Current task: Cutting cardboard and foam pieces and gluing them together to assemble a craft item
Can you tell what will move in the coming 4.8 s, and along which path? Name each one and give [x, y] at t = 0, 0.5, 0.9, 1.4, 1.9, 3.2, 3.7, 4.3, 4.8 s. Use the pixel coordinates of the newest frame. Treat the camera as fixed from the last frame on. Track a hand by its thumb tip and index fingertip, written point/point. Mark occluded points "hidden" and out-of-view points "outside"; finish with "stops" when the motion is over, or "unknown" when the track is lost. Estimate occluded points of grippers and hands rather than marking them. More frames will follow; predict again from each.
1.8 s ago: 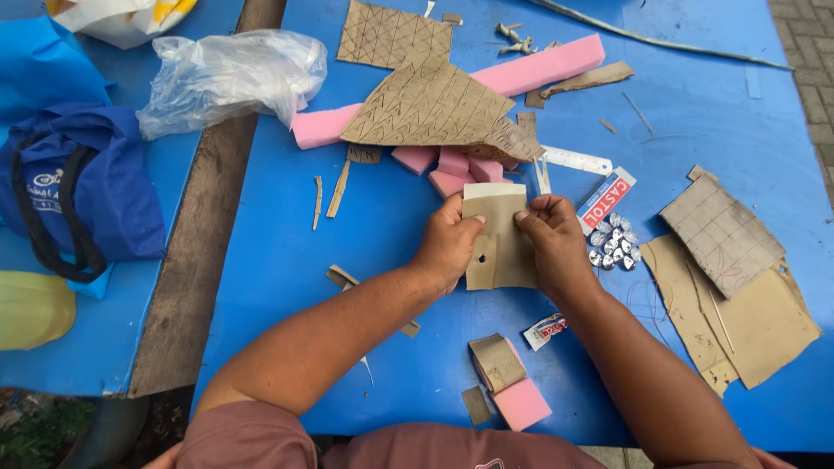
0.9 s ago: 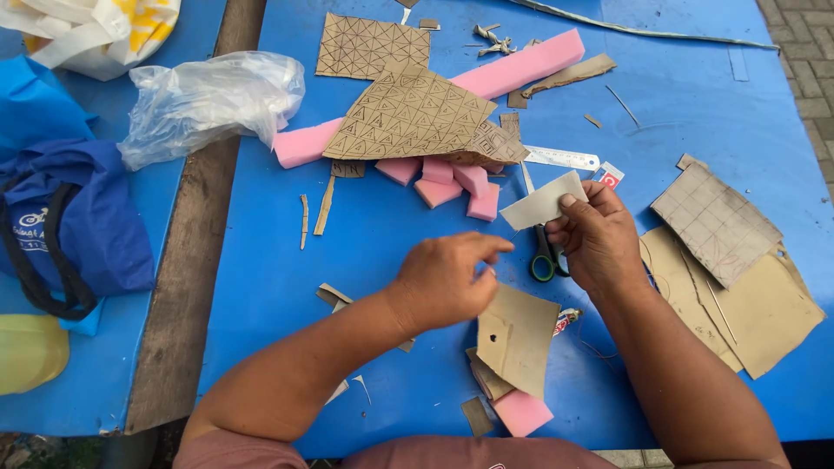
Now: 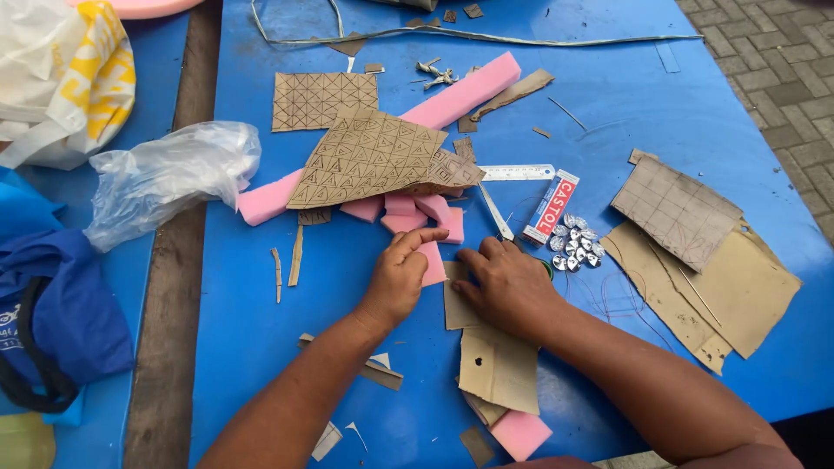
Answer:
small tan strip with white backing: [457, 298] [486, 278] [486, 279] [488, 276] [481, 281] [468, 267] [461, 282] [464, 284] [478, 271]
small pink foam block: [431, 263] [446, 251] [461, 242] [463, 250] [460, 251] [449, 243] [466, 262] stops
left hand: [418, 257]/[445, 231] [442, 257]/[440, 225] [461, 264]/[457, 229] [455, 259]/[461, 233] [451, 262]/[460, 239] [437, 242]/[440, 237] [447, 250]/[461, 248] [455, 258]/[452, 244] [458, 270]/[463, 237]
right hand: [459, 281]/[462, 258] [480, 260]/[470, 246] [478, 260]/[486, 250] [478, 253]/[490, 249] [472, 259]/[483, 252] [464, 274]/[473, 246] [467, 290]/[476, 266] [464, 296]/[473, 261] [481, 270]/[492, 255]

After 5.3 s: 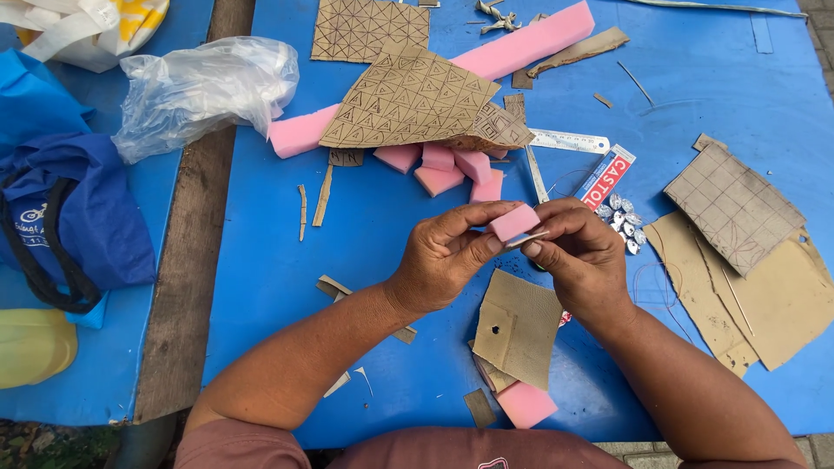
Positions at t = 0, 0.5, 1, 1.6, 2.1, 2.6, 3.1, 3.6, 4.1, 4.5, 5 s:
small tan strip with white backing: [525, 240] [526, 252] [490, 254] [493, 250] [496, 278] [500, 259] [486, 251] [489, 276] stops
small pink foam block: [513, 223] [502, 217] [460, 262] [460, 283] [453, 304] [468, 292] [469, 289] hidden hidden hidden hidden
squeezed glue tube: [566, 318] [566, 318] [566, 318] [566, 318] [546, 318] [591, 212] [532, 230] [544, 219] [522, 238] [505, 248] [518, 237]
left hand: [503, 238]/[512, 208] [498, 225]/[509, 198] [498, 223]/[483, 236] [478, 258]/[483, 262] [489, 281]/[490, 290] [503, 259]/[476, 269] [480, 240]/[482, 213] [467, 274]/[469, 255] [473, 297]/[475, 260] [476, 302]/[476, 266] [476, 304]/[475, 265]
right hand: [525, 243]/[540, 235] [531, 250]/[542, 224] [510, 251]/[507, 245] [573, 310]/[549, 287] [559, 311]/[528, 273] [574, 221]/[577, 215] [511, 235]/[511, 219] [516, 228]/[519, 211] [500, 242]/[504, 233] [488, 246]/[489, 242] [502, 237]/[502, 232]

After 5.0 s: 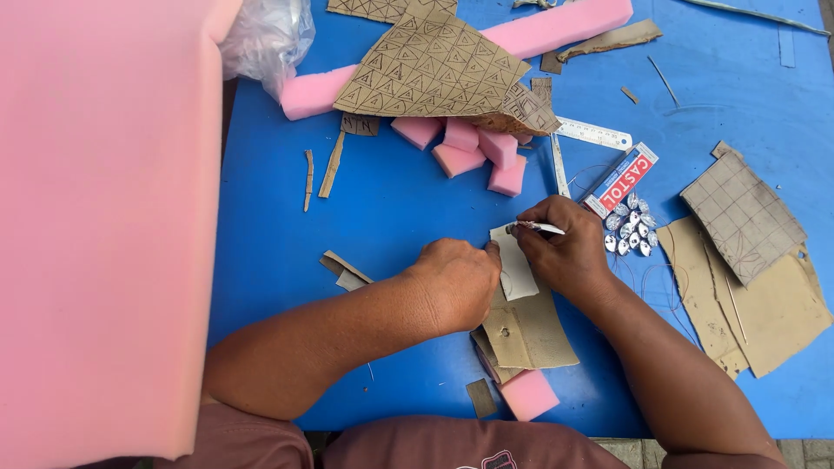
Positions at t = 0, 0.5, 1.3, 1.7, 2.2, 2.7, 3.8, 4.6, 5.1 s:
small tan strip with white backing: [515, 263] [515, 263] [516, 262] [505, 245] [483, 225] [473, 220] stops
squeezed glue tube: [536, 227] [517, 232] [573, 207] [571, 212] [544, 233] [536, 232] [530, 232] [533, 228] [574, 202]
left hand: [484, 292]/[486, 251] [484, 295]/[480, 259] [494, 264]/[489, 234] [499, 271]/[498, 248] [481, 268]/[482, 258] [481, 271]/[478, 263] [481, 278]/[481, 262] [483, 284]/[480, 260] [487, 299]/[490, 278]
right hand: [520, 225]/[522, 220] [504, 228]/[505, 226] [551, 210]/[558, 201] [543, 213]/[554, 206] [521, 235]/[524, 226] [521, 230]/[519, 226] [516, 236]/[513, 230] [519, 230]/[514, 224] [544, 209]/[555, 198]

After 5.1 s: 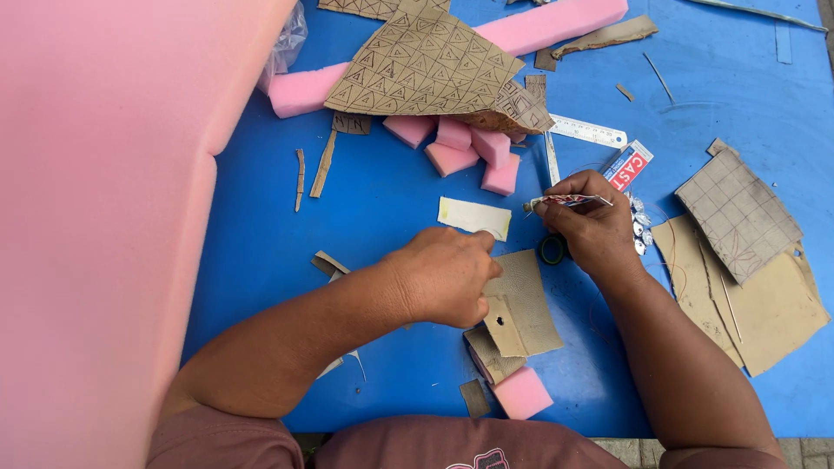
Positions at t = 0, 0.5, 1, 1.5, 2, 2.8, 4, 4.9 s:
squeezed glue tube: [568, 201] [527, 215] [509, 218] [490, 213] [491, 213] [494, 230] [497, 208] [550, 185]
left hand: [480, 299]/[484, 277] [466, 284]/[476, 247] [463, 269]/[449, 253] [463, 269]/[445, 259] [464, 268]/[447, 257] [465, 268]/[449, 256] [467, 268]/[450, 258] [464, 220]/[462, 217]
right hand: [538, 208]/[550, 197] [502, 218]/[510, 206] [492, 218]/[492, 210] [475, 213]/[477, 206] [478, 222]/[475, 215] [478, 229]/[472, 225] [484, 206]/[488, 200] [553, 206]/[560, 165]

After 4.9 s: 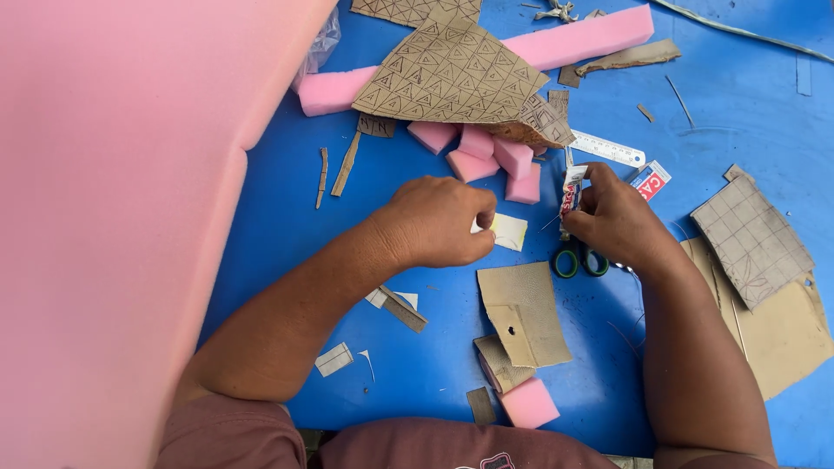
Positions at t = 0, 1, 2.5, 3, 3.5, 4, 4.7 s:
small tan strip with white backing: [503, 231] [482, 249] [545, 214] [555, 217] [544, 195] [545, 185] [559, 233]
small pink foam block: hidden [517, 208] [539, 234] [531, 224] [530, 213] [522, 201] [552, 210]
left hand: [484, 229]/[480, 225] [525, 201]/[541, 143] [544, 235]/[534, 161] [547, 237]/[549, 166] [517, 222]/[556, 165] [554, 227]/[537, 165] [560, 250]/[563, 200]
right hand: [569, 220]/[578, 180] [465, 227]/[474, 199] [579, 219]/[558, 212] [572, 247]/[568, 203] [560, 222]/[550, 212] [554, 223]/[573, 216] [573, 226]/[583, 212]

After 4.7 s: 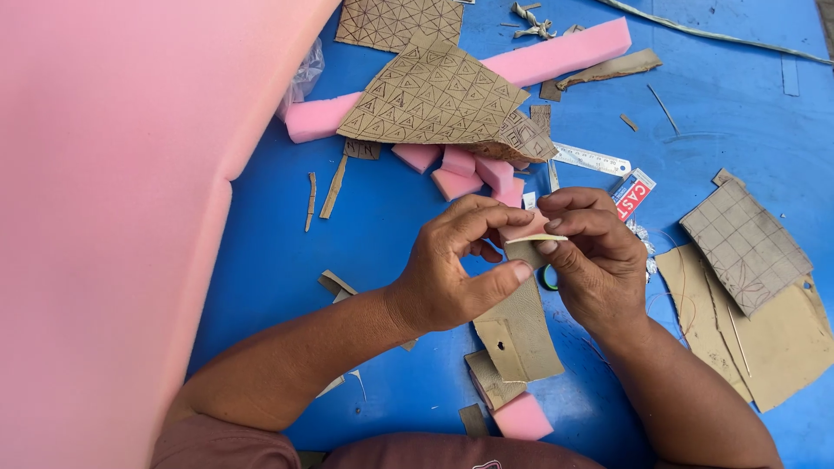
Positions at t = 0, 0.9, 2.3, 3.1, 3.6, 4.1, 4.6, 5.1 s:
small tan strip with white backing: [533, 249] [545, 258] [539, 230] [559, 242] [558, 259] [567, 262] [545, 272] [556, 278]
small pink foam block: [523, 227] [529, 239] [536, 269] [551, 284] [555, 293] [563, 296] [546, 307] [548, 307]
left hand: [529, 267]/[529, 218] [535, 268]/[527, 198] [520, 310]/[543, 312] [537, 340]/[549, 330] [528, 326]/[548, 326] [537, 299]/[549, 227] [535, 303]/[553, 237] [538, 303]/[541, 277]
right hand: [546, 241]/[555, 227] [558, 255]/[568, 245] [561, 315]/[593, 296] [542, 365]/[534, 242] [542, 355]/[556, 253] [546, 337]/[579, 255] [534, 344]/[553, 273] [534, 343]/[567, 272]

